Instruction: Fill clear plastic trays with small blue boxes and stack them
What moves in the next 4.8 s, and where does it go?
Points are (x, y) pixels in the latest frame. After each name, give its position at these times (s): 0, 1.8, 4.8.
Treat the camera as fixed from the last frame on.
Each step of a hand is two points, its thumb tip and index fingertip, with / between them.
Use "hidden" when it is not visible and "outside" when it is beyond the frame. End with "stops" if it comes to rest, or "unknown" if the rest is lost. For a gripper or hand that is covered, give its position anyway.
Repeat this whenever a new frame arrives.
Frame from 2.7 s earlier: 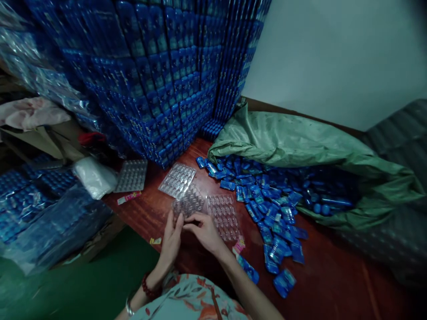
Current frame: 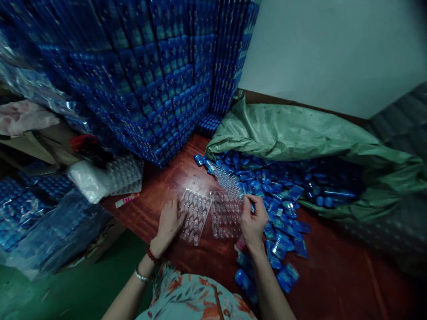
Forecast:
clear plastic tray: (193, 216) (156, 193) hidden
clear plastic tray: (228, 182) (186, 193) hidden
green woven sack: (310, 156) (308, 146) (309, 141)
left hand: (184, 209)/(179, 197) (214, 159)/(216, 155) (235, 148)/(217, 136)
right hand: (246, 199)/(243, 197) (252, 167)/(249, 150) (276, 117)/(280, 112)

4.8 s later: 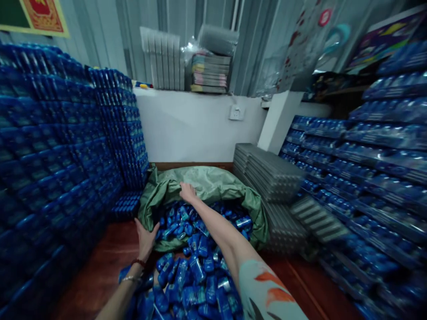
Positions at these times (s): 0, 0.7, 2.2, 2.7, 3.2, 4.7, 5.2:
green woven sack: (204, 197) (209, 193) (207, 196) (210, 194) (208, 199) (202, 208) (202, 208)
left hand: (159, 223)/(136, 217) (174, 199)/(172, 185) (194, 177)/(195, 176) unknown
right hand: (175, 187)/(177, 181) (232, 167)/(230, 165) (219, 161)/(218, 165) (200, 181)/(196, 172) (199, 181)/(197, 173) outside outside/(175, 304)

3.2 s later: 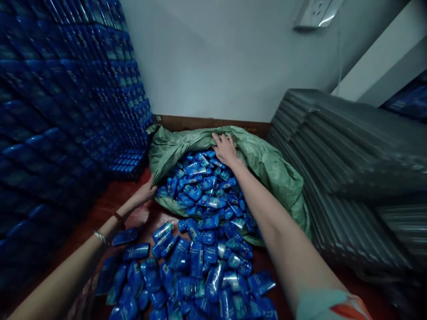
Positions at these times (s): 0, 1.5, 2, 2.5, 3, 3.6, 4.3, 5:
green woven sack: (223, 173) (211, 197) stops
right hand: (214, 145)/(214, 134) outside outside/(165, 288) outside/(176, 300) outside outside outside outside

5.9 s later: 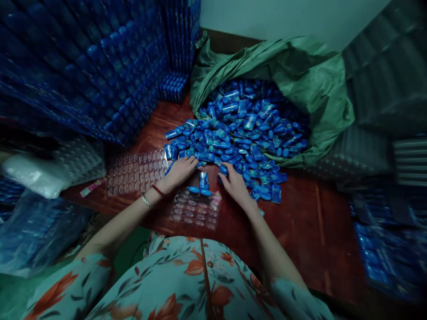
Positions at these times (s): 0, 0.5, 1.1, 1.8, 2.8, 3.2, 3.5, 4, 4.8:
small blue box: (223, 170) (207, 198) (200, 200) (207, 200) stops
small blue box: (199, 164) (188, 194) (191, 200) (195, 199) stops
small blue box: (204, 180) (204, 180) (204, 180) (207, 173) (205, 209) (206, 208) (203, 193) stops
small blue box: hidden (172, 171) (172, 171) (174, 167) (194, 208) (194, 206) (191, 191) stops
small blue box: (256, 217) (256, 217) (256, 217) (256, 217) (256, 217) (256, 217) (258, 212) (250, 215) (204, 209)
small blue box: hidden hidden hidden hidden (176, 175) (176, 175) (175, 174) (178, 170) (196, 208)
left hand: (194, 167)/(196, 166) (179, 201)/(181, 194) (190, 208)/(197, 204) (176, 171)/(177, 158) (189, 212)/(196, 205) (191, 210)/(198, 203) (180, 183)/(179, 171) (174, 175)/(179, 169) (190, 211)/(197, 209)
right hand: (220, 174)/(219, 165) (212, 206)/(203, 200) (206, 208)/(202, 197) (211, 179)/(206, 173) (212, 214)/(205, 214) (204, 213)/(200, 205) (240, 214)/(238, 202) (249, 221)/(250, 207) (207, 213)/(202, 211)

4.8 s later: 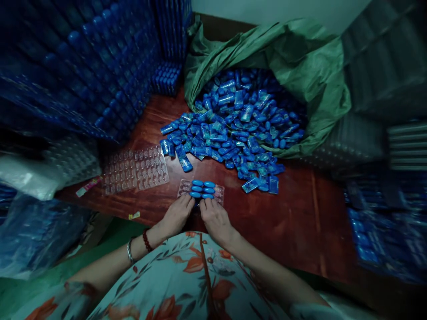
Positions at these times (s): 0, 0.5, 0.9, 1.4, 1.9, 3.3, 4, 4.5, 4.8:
small blue box: (204, 203) (202, 194) (202, 198) stops
small blue box: (195, 202) (194, 193) (190, 196) stops
small blue box: hidden (184, 159) (183, 158) (195, 158) (204, 198) (202, 205) stops
small blue box: hidden hidden hidden hidden (184, 138) (182, 208) (185, 209) (189, 204) (190, 202)
left hand: (189, 205)/(196, 203) (188, 197)/(193, 196) (177, 173)/(178, 171) (187, 148)/(182, 140) (187, 145)/(183, 130) (177, 213)/(186, 206) (184, 218)/(190, 207) (184, 212)/(191, 201) (179, 168)/(180, 163)
right hand: (206, 207)/(201, 205) (201, 199)/(198, 191) (196, 164)/(186, 166) (200, 158)/(194, 156) (211, 201)/(204, 198) (204, 161)/(202, 148) (213, 196)/(207, 192) (216, 190)/(214, 189) (211, 174)/(205, 170)

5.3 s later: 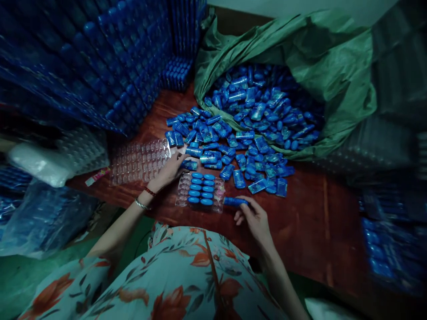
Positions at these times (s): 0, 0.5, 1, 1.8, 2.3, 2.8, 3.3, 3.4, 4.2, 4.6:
small blue box: (235, 203) (217, 212) (206, 210) stops
small blue box: (189, 164) (164, 186) (191, 208) (194, 206) stops
small blue box: (239, 179) (239, 179) (239, 179) (238, 176) (239, 181) (226, 183) stops
small blue box: hidden hidden hidden (210, 156) (214, 156) (184, 168) (182, 173) (184, 171) (188, 171) (190, 171)
left hand: (185, 167)/(191, 158) (164, 189)/(159, 176) (192, 228)/(197, 207) (193, 201)/(197, 194) (212, 163)/(217, 156) (183, 168)/(182, 164) (176, 176)/(185, 167) (178, 177)/(185, 167) (188, 170)/(192, 171) (195, 154)/(196, 148)
right hand: (239, 201)/(235, 197) (222, 216)/(221, 203) (211, 216)/(203, 211) (241, 186)/(228, 175) (238, 176)/(232, 168) (230, 187)/(224, 180) (229, 185)/(221, 177) (229, 185)/(221, 177) (225, 184)/(220, 176) (221, 165)/(217, 159)

